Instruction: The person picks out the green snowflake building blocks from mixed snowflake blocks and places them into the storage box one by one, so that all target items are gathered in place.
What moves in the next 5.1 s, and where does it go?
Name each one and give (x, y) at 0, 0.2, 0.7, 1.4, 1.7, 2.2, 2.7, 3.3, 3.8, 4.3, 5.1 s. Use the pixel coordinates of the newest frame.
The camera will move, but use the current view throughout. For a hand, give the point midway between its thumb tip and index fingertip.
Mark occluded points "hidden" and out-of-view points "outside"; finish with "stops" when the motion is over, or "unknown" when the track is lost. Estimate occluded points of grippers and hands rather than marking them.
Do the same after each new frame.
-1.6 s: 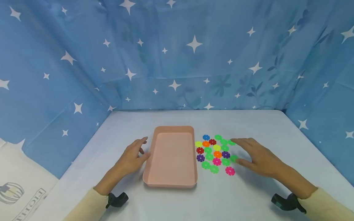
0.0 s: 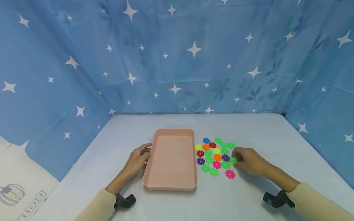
green snowflake block: (233, 161) (233, 160) (226, 155) (208, 148) (199, 148) (185, 152) (175, 161) (170, 170) (167, 171) (163, 174) (152, 183)
right hand: (235, 164) (236, 162) (230, 155) (211, 147) (203, 147) (189, 152) (177, 162) (173, 169) (170, 170) (166, 175) (157, 185)

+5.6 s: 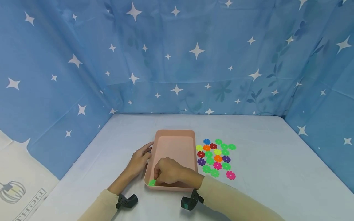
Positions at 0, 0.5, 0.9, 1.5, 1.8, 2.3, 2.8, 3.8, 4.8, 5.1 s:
right hand: (158, 185) (158, 184) (160, 178) (173, 164) (183, 159) (201, 152) (216, 157) (229, 166) (229, 168) (228, 164)

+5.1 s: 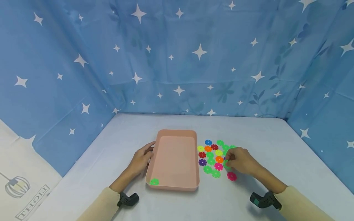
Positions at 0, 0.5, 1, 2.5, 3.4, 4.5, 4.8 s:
green snowflake block: (227, 164) (221, 156) (211, 150) (182, 158) (170, 173) (162, 183) (162, 182)
right hand: (229, 165) (224, 155) (214, 151) (185, 157) (171, 173) (166, 183) (164, 182)

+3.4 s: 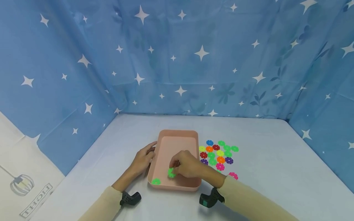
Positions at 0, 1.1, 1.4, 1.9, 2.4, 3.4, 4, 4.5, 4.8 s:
green snowflake block: (171, 173) (164, 182) (163, 181) (162, 182) (165, 182) stops
right hand: (173, 172) (168, 182) (165, 182) (162, 182) (170, 171) (212, 152) (223, 165) (219, 175) (219, 176)

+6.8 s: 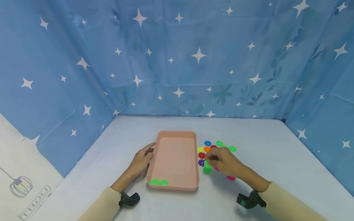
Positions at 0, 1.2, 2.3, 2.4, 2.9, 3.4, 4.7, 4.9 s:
green snowflake block: (208, 164) (186, 169) (175, 182) stops
right hand: (209, 163) (187, 168) (176, 183) (176, 183) (176, 184) (174, 181) (192, 160) (201, 160)

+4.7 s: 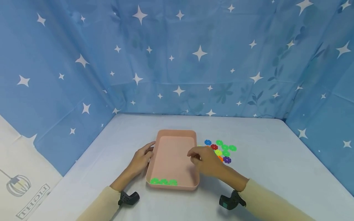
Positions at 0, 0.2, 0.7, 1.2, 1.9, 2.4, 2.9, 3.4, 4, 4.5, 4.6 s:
green snowflake block: (207, 168) (207, 168) (207, 168) (207, 167) (201, 158) (193, 161) (186, 167) (182, 174) (183, 179) (183, 182) (183, 182)
right hand: (192, 159) (201, 159) (207, 170) (208, 171) (203, 157) (195, 159) (188, 165) (183, 171) (184, 179) stops

